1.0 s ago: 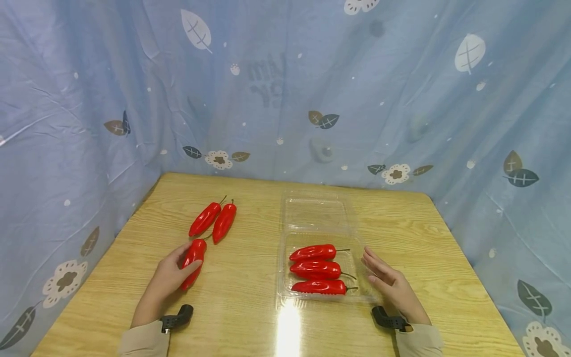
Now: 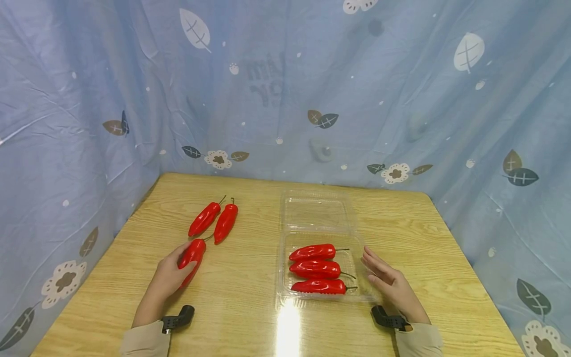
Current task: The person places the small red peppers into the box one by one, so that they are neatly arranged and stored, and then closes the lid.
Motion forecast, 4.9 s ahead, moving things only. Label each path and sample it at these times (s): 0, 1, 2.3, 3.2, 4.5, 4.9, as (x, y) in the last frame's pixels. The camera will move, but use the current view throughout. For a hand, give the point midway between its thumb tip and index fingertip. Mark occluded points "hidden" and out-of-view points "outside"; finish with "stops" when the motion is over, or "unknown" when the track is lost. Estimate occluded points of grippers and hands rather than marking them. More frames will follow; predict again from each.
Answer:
red chili pepper: (191, 263) (189, 260) (268, 237) (317, 272) (318, 279) (318, 279)
left hand: (191, 254) (189, 249) (273, 233) (326, 273) (329, 279) (328, 279)

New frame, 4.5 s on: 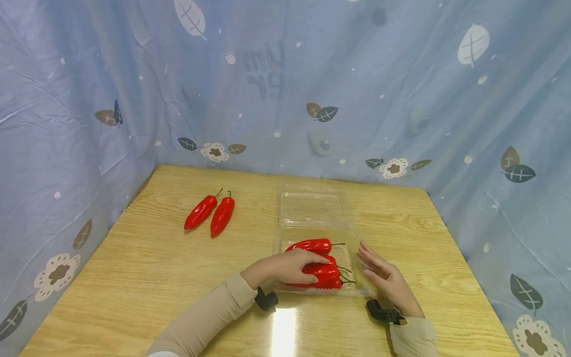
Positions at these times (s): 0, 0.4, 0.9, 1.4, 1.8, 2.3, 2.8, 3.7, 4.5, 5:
left hand: (326, 274) (324, 274) (322, 264) (302, 236) (271, 220) (231, 206) (214, 209) (218, 212) (221, 212) (222, 213)

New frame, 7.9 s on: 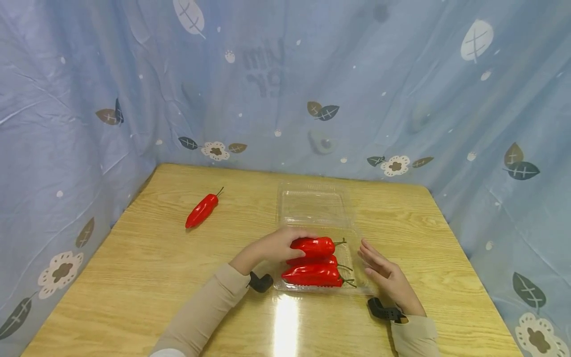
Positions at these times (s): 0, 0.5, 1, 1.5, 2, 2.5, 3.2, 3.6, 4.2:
left hand: (313, 248) (316, 254) (315, 255) (315, 255) (315, 254) (316, 254) (312, 241) (286, 220) (236, 200)

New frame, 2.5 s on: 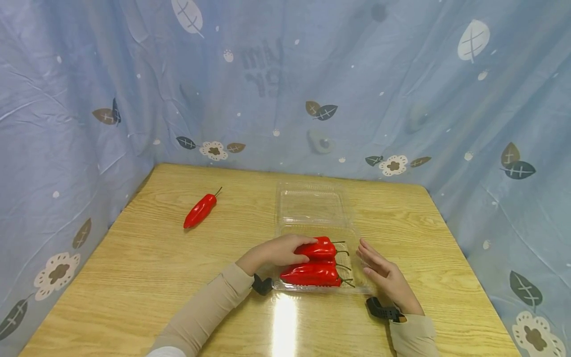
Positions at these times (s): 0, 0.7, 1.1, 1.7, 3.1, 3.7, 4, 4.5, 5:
left hand: (314, 253) (311, 241) (285, 220) (235, 200) (201, 200) (199, 204) (200, 206) (198, 206) (203, 201)

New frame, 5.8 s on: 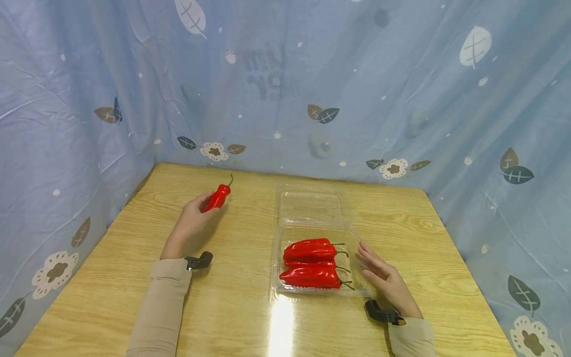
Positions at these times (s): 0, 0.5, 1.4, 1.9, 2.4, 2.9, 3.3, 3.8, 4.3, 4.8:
red chili pepper: (215, 201) (219, 198) (227, 193) (237, 192) (246, 193) (256, 195) (265, 197) (273, 202) (280, 205) (287, 209)
left hand: (215, 200) (218, 197) (228, 193) (238, 192) (248, 193) (259, 196) (267, 198) (276, 202) (283, 205) (290, 210)

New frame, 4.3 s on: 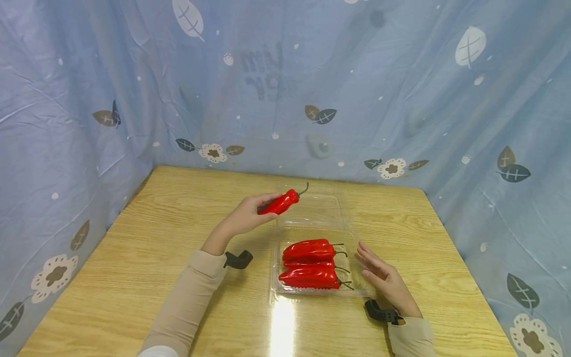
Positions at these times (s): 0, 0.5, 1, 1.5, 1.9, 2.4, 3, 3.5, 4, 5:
red chili pepper: (278, 205) (285, 209) (294, 218) (302, 224) (306, 227) (310, 233) stops
left hand: (281, 206) (289, 210) (297, 219) (305, 225) (309, 230) (313, 235) (313, 239) (312, 239) (312, 239) (284, 200)

